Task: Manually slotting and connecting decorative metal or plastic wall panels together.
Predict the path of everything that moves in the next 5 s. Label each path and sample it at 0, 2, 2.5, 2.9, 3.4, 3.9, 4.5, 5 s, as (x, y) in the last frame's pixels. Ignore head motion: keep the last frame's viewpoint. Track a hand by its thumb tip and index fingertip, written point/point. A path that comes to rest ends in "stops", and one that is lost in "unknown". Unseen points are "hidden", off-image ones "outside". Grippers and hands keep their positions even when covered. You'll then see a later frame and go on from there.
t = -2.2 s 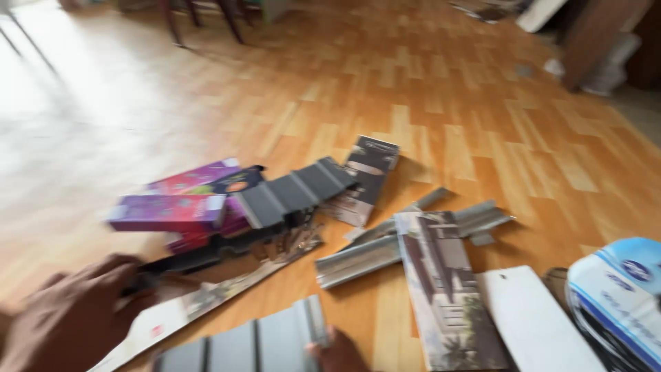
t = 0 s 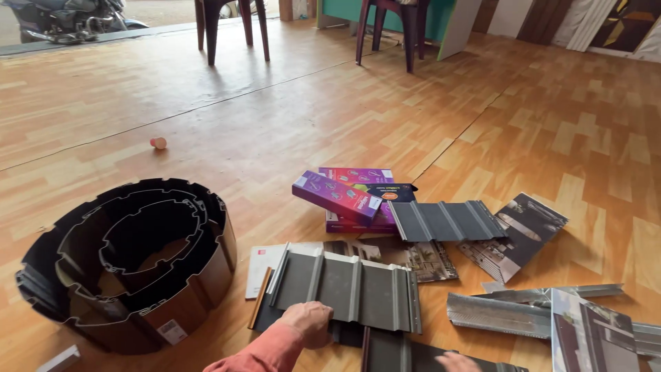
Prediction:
grey ribbed panel with dark brown back: (439, 358) (446, 361) (390, 358) (475, 353) outside outside outside outside
dark grey ribbed panel with white label: (346, 289) (339, 267) (334, 263) (352, 272) (320, 305) (333, 318) stops
left hand: (327, 346)/(322, 330) (365, 287)/(370, 258) (362, 276)/(364, 236) (393, 271)/(389, 268) (364, 325)/(368, 324) (395, 371)/(400, 344) outside/(378, 352) (408, 367)/(377, 343)
right hand: (439, 362)/(434, 344) (455, 358)/(460, 354) (431, 361)/(434, 361) (463, 343)/(488, 331) (519, 361)/(526, 364) (511, 363)/(500, 354) outside outside

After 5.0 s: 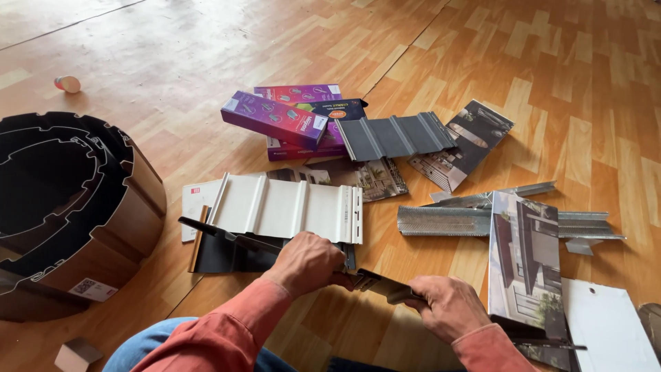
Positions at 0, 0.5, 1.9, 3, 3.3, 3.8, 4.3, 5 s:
grey ribbed panel with dark brown back: (460, 308) (459, 310) (466, 315) (460, 310) (463, 311) (488, 309) (482, 307) (450, 285)
dark grey ribbed panel with white label: (277, 253) (274, 257) (272, 260) (269, 265) (267, 263) (291, 240) (303, 252) (303, 216)
left hand: (352, 292)/(323, 274) (346, 283)/(335, 271) (344, 280)/(333, 273) (345, 277)/(330, 270) (343, 272)/(330, 271) (311, 243)/(309, 235) (253, 242)/(243, 231) (256, 182)/(233, 175)
right hand: (408, 300)/(407, 293) (409, 301)/(410, 300) (422, 304)/(407, 287) (425, 304)/(409, 290) (426, 304)/(416, 288) (450, 290)/(444, 284) (524, 328)/(517, 310) (512, 293)/(520, 271)

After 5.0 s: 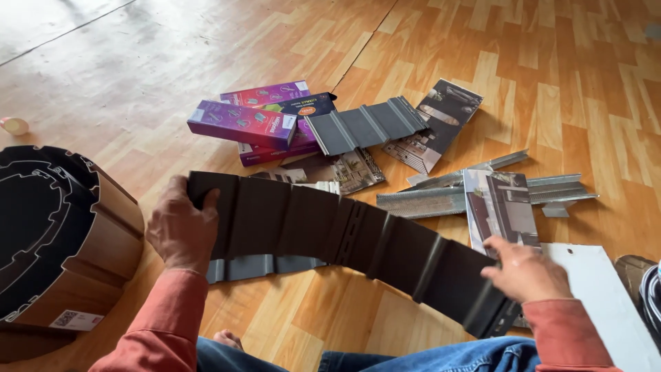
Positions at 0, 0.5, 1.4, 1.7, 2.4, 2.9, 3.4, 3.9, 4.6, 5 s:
grey ribbed panel with dark brown back: (429, 267) (420, 304) (421, 253) (416, 255) (388, 254) (383, 258) (380, 257) (374, 247) (379, 232) (374, 229)
dark grey ribbed panel with white label: (271, 219) (276, 250) (283, 245) (291, 245) (302, 246) (304, 245) (315, 224) (322, 218) stops
left hand: (217, 192)/(194, 188) (226, 204)/(204, 194) (256, 206)/(227, 177) (262, 197)/(280, 174) (297, 202)/(280, 187) (291, 210)/(287, 222) (329, 279)/(323, 205) (300, 241)/(333, 201) (311, 249)/(349, 218) (308, 246)/(347, 215)
right hand: (487, 266)/(493, 244) (486, 299)/(490, 274) (497, 245)/(499, 224) (484, 246)/(475, 226) (441, 264)/(433, 213) (425, 245)/(426, 231) (403, 265)/(413, 214) (388, 270)/(380, 221) (364, 250)/(361, 226) (363, 268)/(361, 247)

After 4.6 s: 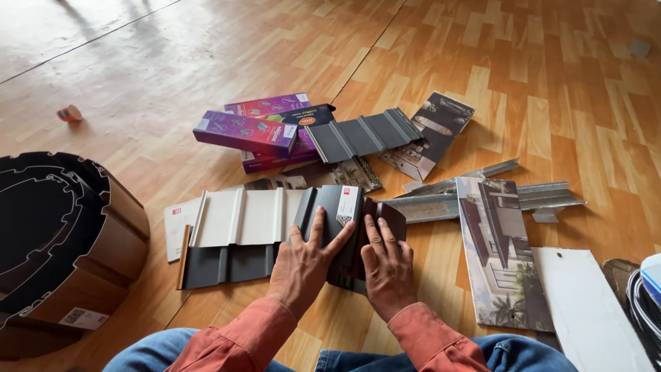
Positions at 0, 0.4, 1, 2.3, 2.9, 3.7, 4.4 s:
grey ribbed panel with dark brown back: (382, 232) (377, 230) (382, 232) (383, 231) (406, 267) (431, 265) (426, 259)
dark grey ribbed panel with white label: (328, 222) (329, 219) (331, 226) (332, 235) (350, 251) (362, 253) (364, 261)
left hand: (316, 249)/(352, 219) (314, 247)/(351, 217) (313, 252)/(354, 224) (318, 296)/(338, 219) (362, 311)/(363, 281) (351, 309)/(359, 280) (358, 305)/(361, 289)
right hand: (368, 250)/(365, 228) (367, 268)/(365, 248) (382, 264)/(371, 249) (374, 275)/(358, 265) (400, 310)/(420, 290) (376, 328)/(370, 292) (384, 315)/(379, 289)

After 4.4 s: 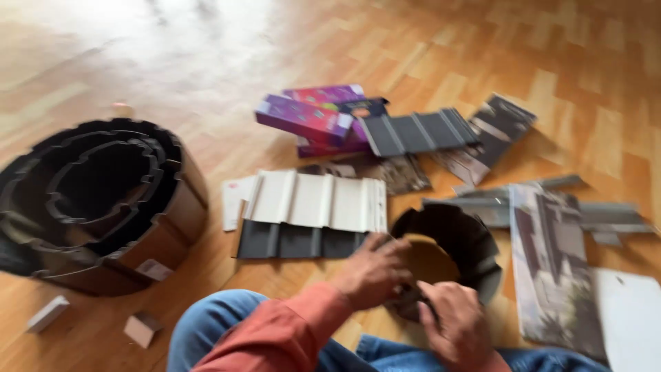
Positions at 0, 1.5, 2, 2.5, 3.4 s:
grey ribbed panel with dark brown back: (470, 258) (68, 157) (66, 159) (114, 98) (460, 258)
dark grey ribbed panel with white label: (405, 253) outside outside (0, 49) (392, 253)
left hand: (394, 295)/(399, 281) (15, 186)/(19, 156) (24, 189)/(11, 157) (79, 147)/(53, 125) (404, 321)/(407, 313)

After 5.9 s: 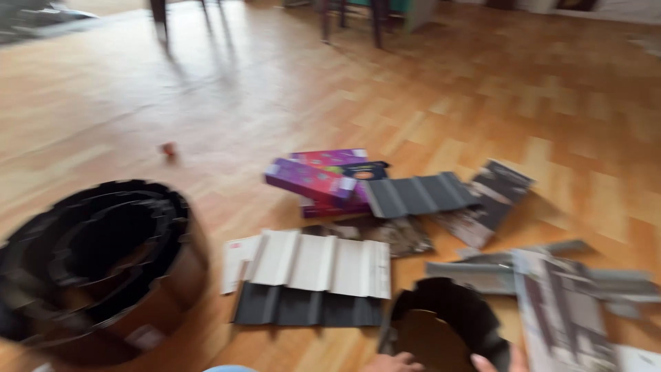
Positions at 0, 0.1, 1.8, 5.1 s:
grey ribbed panel with dark brown back: (475, 320) (480, 325) (499, 327) (97, 199)
dark grey ribbed panel with white label: (405, 315) (406, 314) (422, 302) (128, 251)
left hand: outside/(418, 368) outside (395, 324)/(399, 309) (107, 254)/(111, 263)
right hand: (469, 369)/(489, 348) (482, 363)/(505, 343) outside/(429, 366) unknown

